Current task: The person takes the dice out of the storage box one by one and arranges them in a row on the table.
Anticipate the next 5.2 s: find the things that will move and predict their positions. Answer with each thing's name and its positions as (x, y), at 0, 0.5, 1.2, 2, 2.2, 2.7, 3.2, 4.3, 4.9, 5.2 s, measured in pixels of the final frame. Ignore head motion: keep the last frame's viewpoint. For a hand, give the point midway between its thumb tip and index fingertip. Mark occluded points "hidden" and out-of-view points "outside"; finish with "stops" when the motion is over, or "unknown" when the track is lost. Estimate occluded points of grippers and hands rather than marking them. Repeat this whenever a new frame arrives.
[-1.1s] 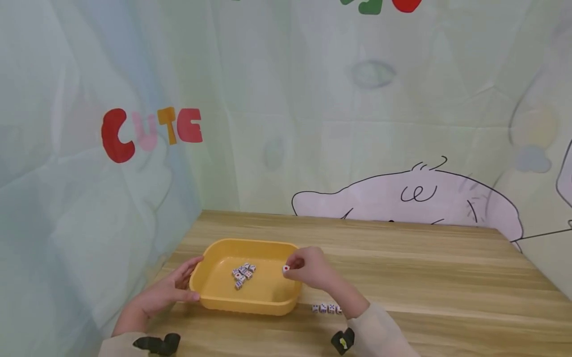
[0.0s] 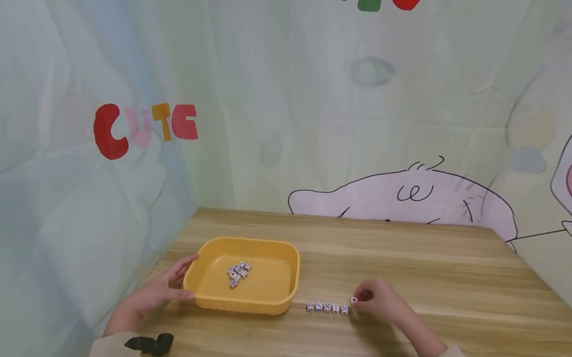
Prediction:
right hand: (341, 303) (341, 310) (340, 308) (287, 263) (270, 260) (237, 265) (234, 269) (235, 277) stops

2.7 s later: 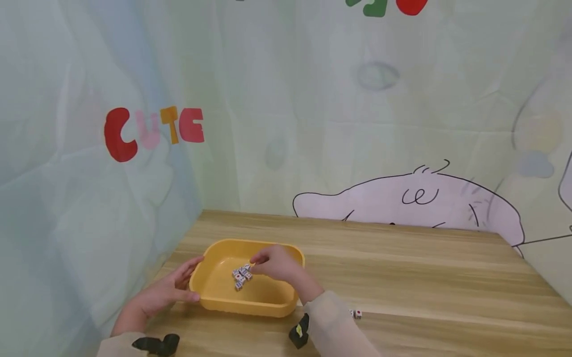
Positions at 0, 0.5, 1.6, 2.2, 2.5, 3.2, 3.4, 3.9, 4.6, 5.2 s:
small white die: (248, 276) hidden (250, 278) (250, 278) (251, 275) (290, 273) (308, 282) (348, 298) (367, 310) (368, 313)
right hand: (242, 267) (240, 271) (240, 279) (240, 280) (242, 277) (278, 274) (295, 282) (334, 300) (355, 311) (355, 313)

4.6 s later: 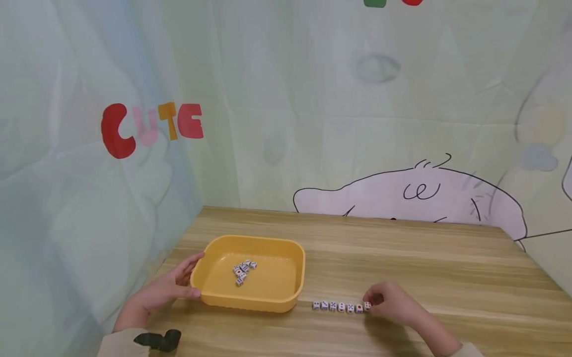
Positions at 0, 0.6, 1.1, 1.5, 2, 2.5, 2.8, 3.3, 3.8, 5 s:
right hand: (356, 307) (355, 309) (356, 301) (337, 270) (292, 253) (256, 251) (242, 256) (230, 268) (227, 278) (230, 284)

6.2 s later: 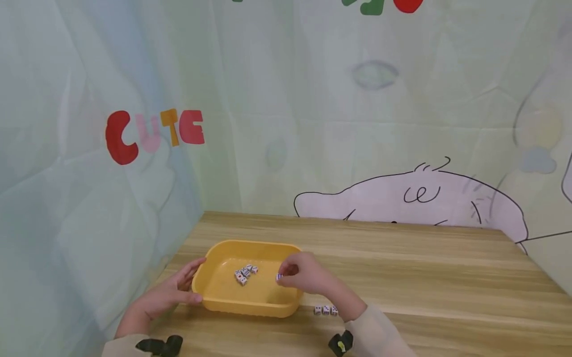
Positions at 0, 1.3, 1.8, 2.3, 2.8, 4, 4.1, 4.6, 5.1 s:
small white die: (280, 278) (377, 306) (378, 312) stops
right hand: (269, 279) (364, 307) (365, 313) (365, 312) (346, 282) (266, 257) (259, 256) (234, 264) (234, 273)

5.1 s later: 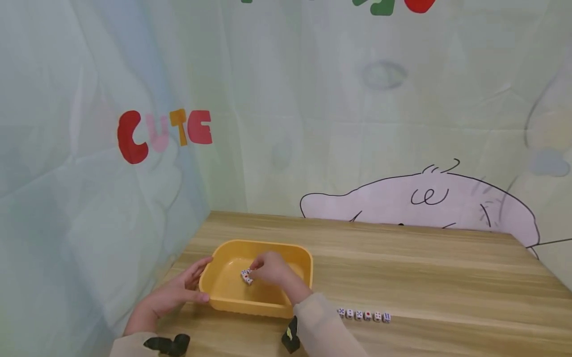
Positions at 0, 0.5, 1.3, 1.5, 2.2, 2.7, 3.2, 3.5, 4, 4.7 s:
small white die: (249, 282) (249, 282) (250, 282) (250, 281) (254, 271) (283, 263) (317, 269) (342, 277) (381, 297) (397, 312)
right hand: (241, 272) (240, 278) (241, 283) (241, 283) (246, 273) (271, 265) (305, 271) (328, 278) (366, 298) (381, 313)

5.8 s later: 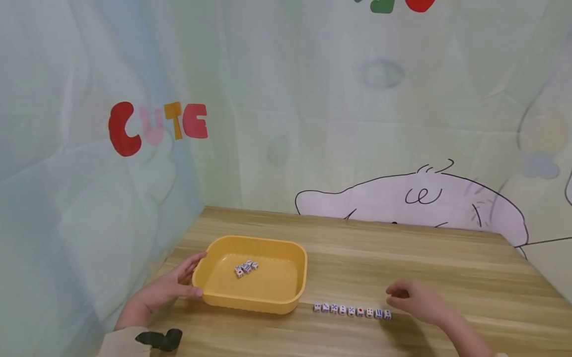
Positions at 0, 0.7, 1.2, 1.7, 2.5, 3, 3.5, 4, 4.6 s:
small white die: (255, 266) (255, 266) (255, 266) (255, 266) (255, 266) (255, 266) (256, 266) (254, 260) (276, 259)
right hand: (373, 295) (315, 256) (274, 252) (245, 253) (243, 262) (246, 264) (245, 266) (242, 259) (263, 259)

